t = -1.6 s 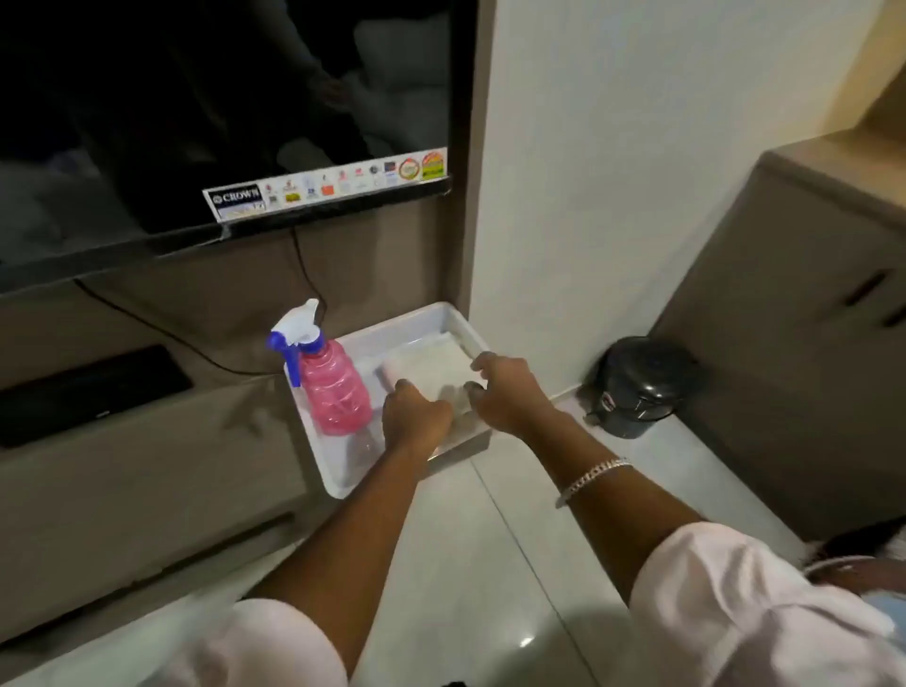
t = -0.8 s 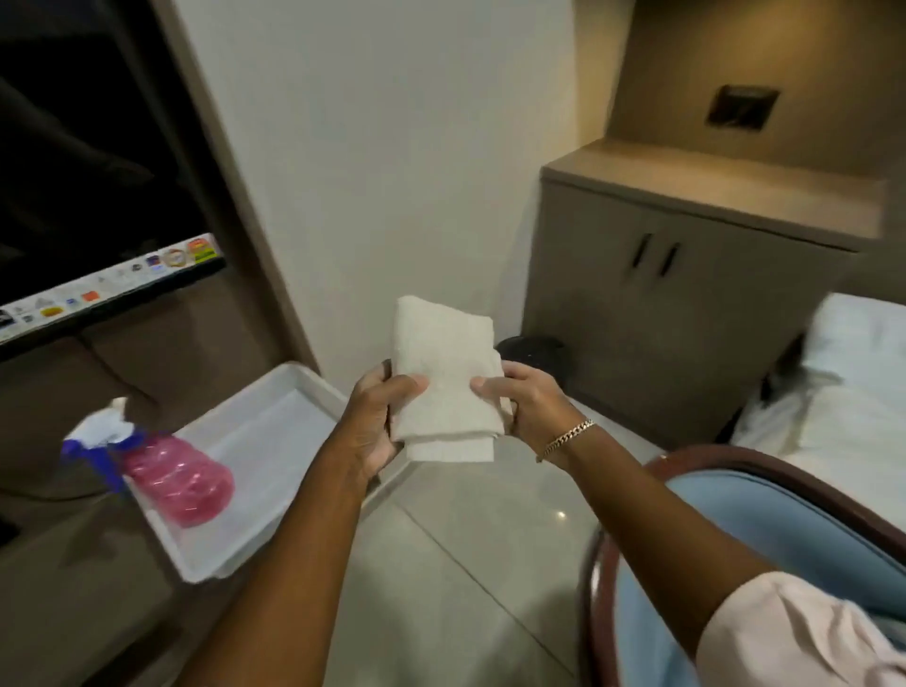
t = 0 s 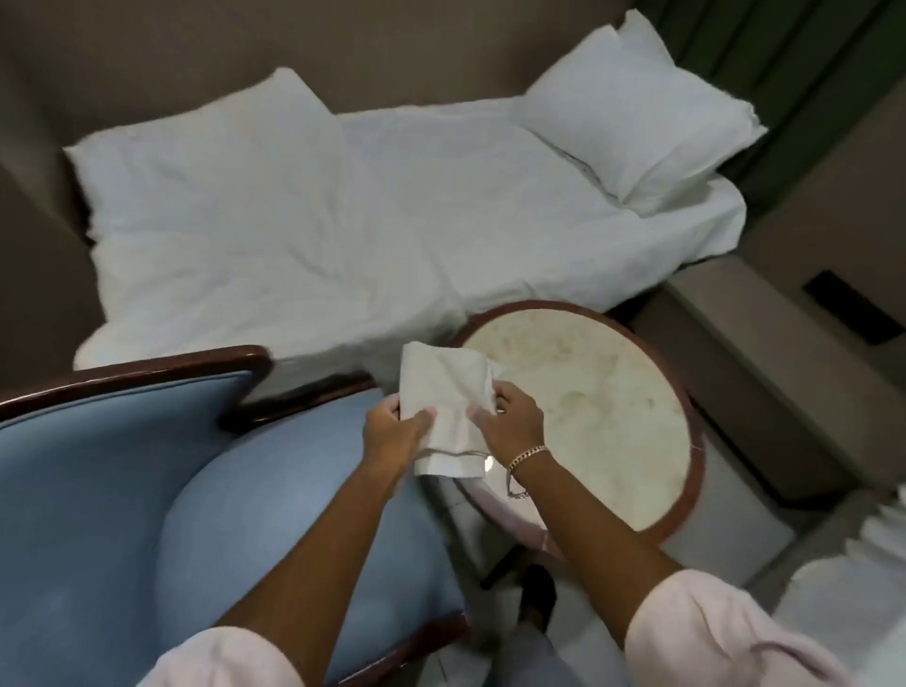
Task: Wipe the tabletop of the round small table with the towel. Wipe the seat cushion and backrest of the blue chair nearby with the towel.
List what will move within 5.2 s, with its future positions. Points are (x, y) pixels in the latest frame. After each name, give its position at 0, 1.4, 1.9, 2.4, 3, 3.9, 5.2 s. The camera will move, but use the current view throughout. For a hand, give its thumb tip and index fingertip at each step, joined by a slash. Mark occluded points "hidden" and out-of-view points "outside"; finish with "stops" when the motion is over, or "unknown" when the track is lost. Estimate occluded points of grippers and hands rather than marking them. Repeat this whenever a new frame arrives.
white towel: (449, 407) (645, 353) (629, 434) (543, 500) (465, 400) (445, 385) (352, 505)
left hand: (431, 414)/(422, 403) (538, 428)/(495, 362) (541, 431)/(499, 358) (536, 428)/(499, 369) (490, 410)/(474, 378) (473, 394)/(452, 369) outside
right hand: (469, 408)/(482, 392) (624, 356)/(643, 346) (614, 428)/(636, 409) (517, 508)/(539, 481) (549, 467)/(543, 411) (547, 468)/(542, 411) (372, 548)/(341, 513)

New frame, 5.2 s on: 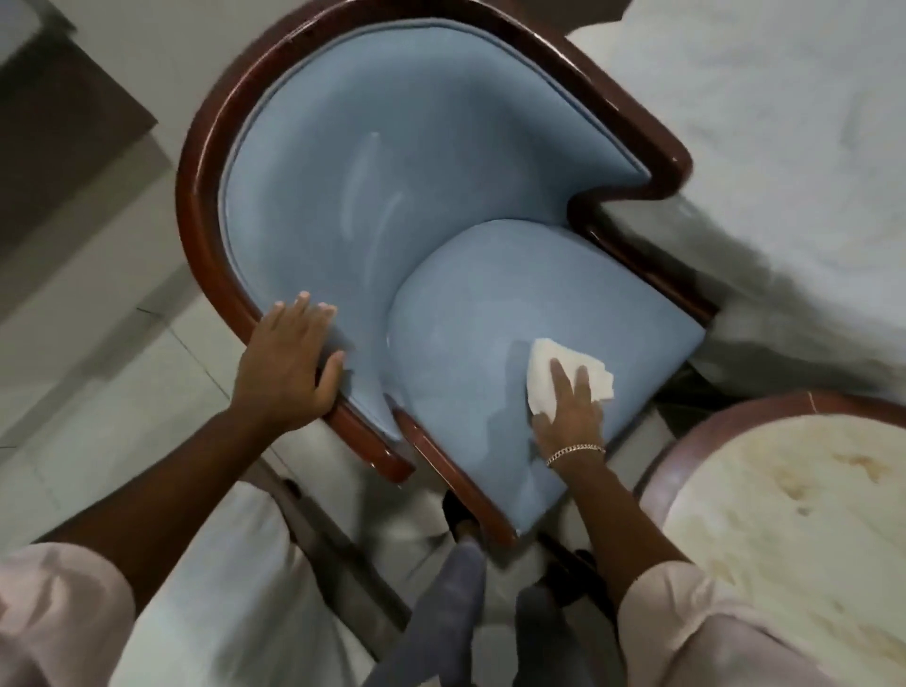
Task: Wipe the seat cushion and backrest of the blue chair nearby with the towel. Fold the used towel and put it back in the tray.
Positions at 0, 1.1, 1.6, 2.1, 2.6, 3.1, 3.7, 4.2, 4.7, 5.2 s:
white towel: (566, 377) (426, 299) (488, 386) (386, 353) (324, 146) (345, 162) (458, 211) (649, 361) (511, 315) outside
left hand: (341, 356)/(327, 314) (349, 357)/(330, 306) (345, 354)/(326, 303) (344, 352)/(337, 298) (285, 118)/(305, 56) (290, 130)/(311, 65) (399, 148)/(424, 91) (535, 332)/(538, 284) (551, 278)/(547, 297) outside
right hand: (536, 419)/(553, 369) (401, 341)/(391, 298) (459, 425)/(456, 379) (378, 302)/(376, 337) (295, 117)/(345, 104) (330, 141)/(377, 127) (441, 214)/(475, 185) (645, 366)/(681, 364) (525, 307)/(540, 307) outside

